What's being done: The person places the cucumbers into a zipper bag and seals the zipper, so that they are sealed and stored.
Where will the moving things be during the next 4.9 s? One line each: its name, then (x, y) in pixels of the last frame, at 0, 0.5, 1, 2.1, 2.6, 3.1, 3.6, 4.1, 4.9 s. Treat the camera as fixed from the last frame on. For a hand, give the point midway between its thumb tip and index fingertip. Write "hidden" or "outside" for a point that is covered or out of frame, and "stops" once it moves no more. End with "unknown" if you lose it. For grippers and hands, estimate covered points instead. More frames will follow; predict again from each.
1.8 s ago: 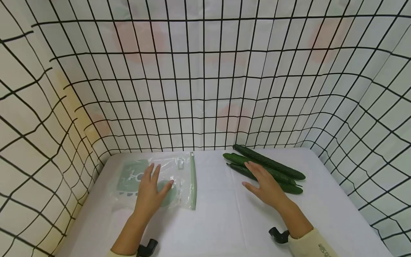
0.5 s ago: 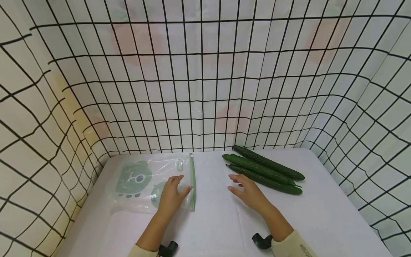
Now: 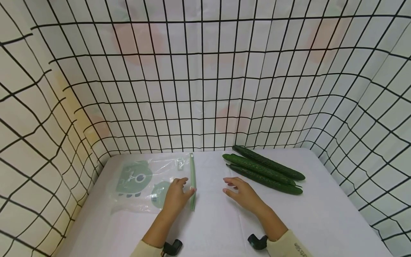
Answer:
clear zipper bag with green print: (154, 183) (155, 183) (157, 184) (167, 187) (169, 190) (170, 190) (171, 190) stops
left hand: (195, 184) (195, 191) (191, 190) (197, 188) (199, 183) (198, 184) (192, 181) (184, 177) (188, 176)
right hand: (226, 184) (222, 186) (218, 187) (209, 186) (207, 185) (210, 185) (213, 185) (218, 186) (215, 181)

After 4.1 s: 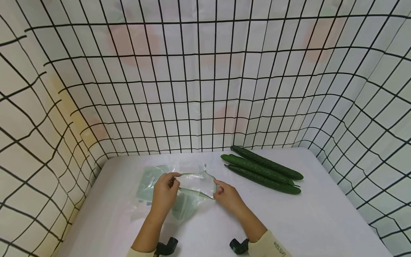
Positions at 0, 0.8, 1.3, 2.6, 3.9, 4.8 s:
clear zipper bag with green print: (172, 191) (171, 190) (168, 189) (164, 187) stops
right hand: (216, 187) (213, 182) (221, 176) (252, 163) (276, 163) (271, 172)

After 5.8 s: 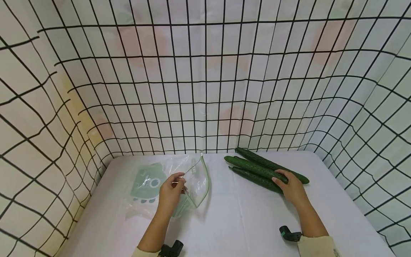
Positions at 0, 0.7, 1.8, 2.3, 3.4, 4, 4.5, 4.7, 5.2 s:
green cucumber: (260, 170) (253, 171) (242, 178) (234, 180) (214, 183) (204, 184) (198, 185) (196, 185) (187, 186)
left hand: (187, 176) (187, 177) (189, 177) (191, 178) (192, 179) (194, 180) (197, 181) (198, 181) (201, 183)
right hand: (276, 173) (272, 173) (262, 178) (252, 180) (233, 181) (224, 182) (217, 182) (214, 182) (208, 183)

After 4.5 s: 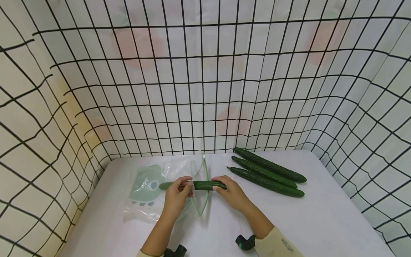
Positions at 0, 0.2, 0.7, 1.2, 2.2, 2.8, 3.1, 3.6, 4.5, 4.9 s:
green cucumber: (196, 186) (194, 186) (185, 187) (179, 188) (173, 189) stops
right hand: (215, 182) (212, 182) (206, 183) (202, 186) (198, 189) (201, 191) (204, 188) (209, 180) (227, 173) (239, 169)

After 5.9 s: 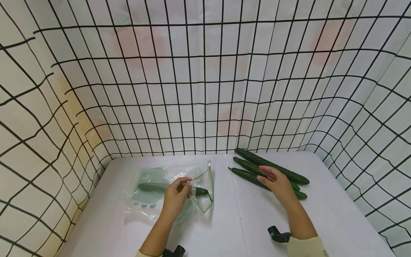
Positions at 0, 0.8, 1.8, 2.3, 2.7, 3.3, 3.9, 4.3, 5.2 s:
green cucumber with thin stem: (268, 184) (268, 184) (267, 184) (267, 184) (267, 185) (267, 185) (266, 183) (264, 183) (255, 190)
right hand: (261, 171) (271, 176) (274, 184) (274, 185) (275, 187) (275, 187) (276, 187) (274, 187) (267, 191)

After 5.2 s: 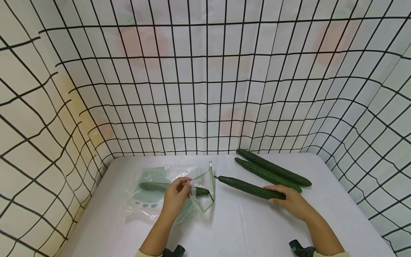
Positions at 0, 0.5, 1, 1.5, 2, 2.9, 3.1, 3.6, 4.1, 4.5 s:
green cucumber with thin stem: (256, 191) (249, 194) (239, 197) (228, 199) (218, 199) (209, 201) (209, 201) (208, 202) (201, 201) (197, 201)
right hand: (269, 192) (263, 195) (254, 197) (244, 198) (235, 199) (230, 202) (231, 204) (229, 202) (222, 203) (217, 202)

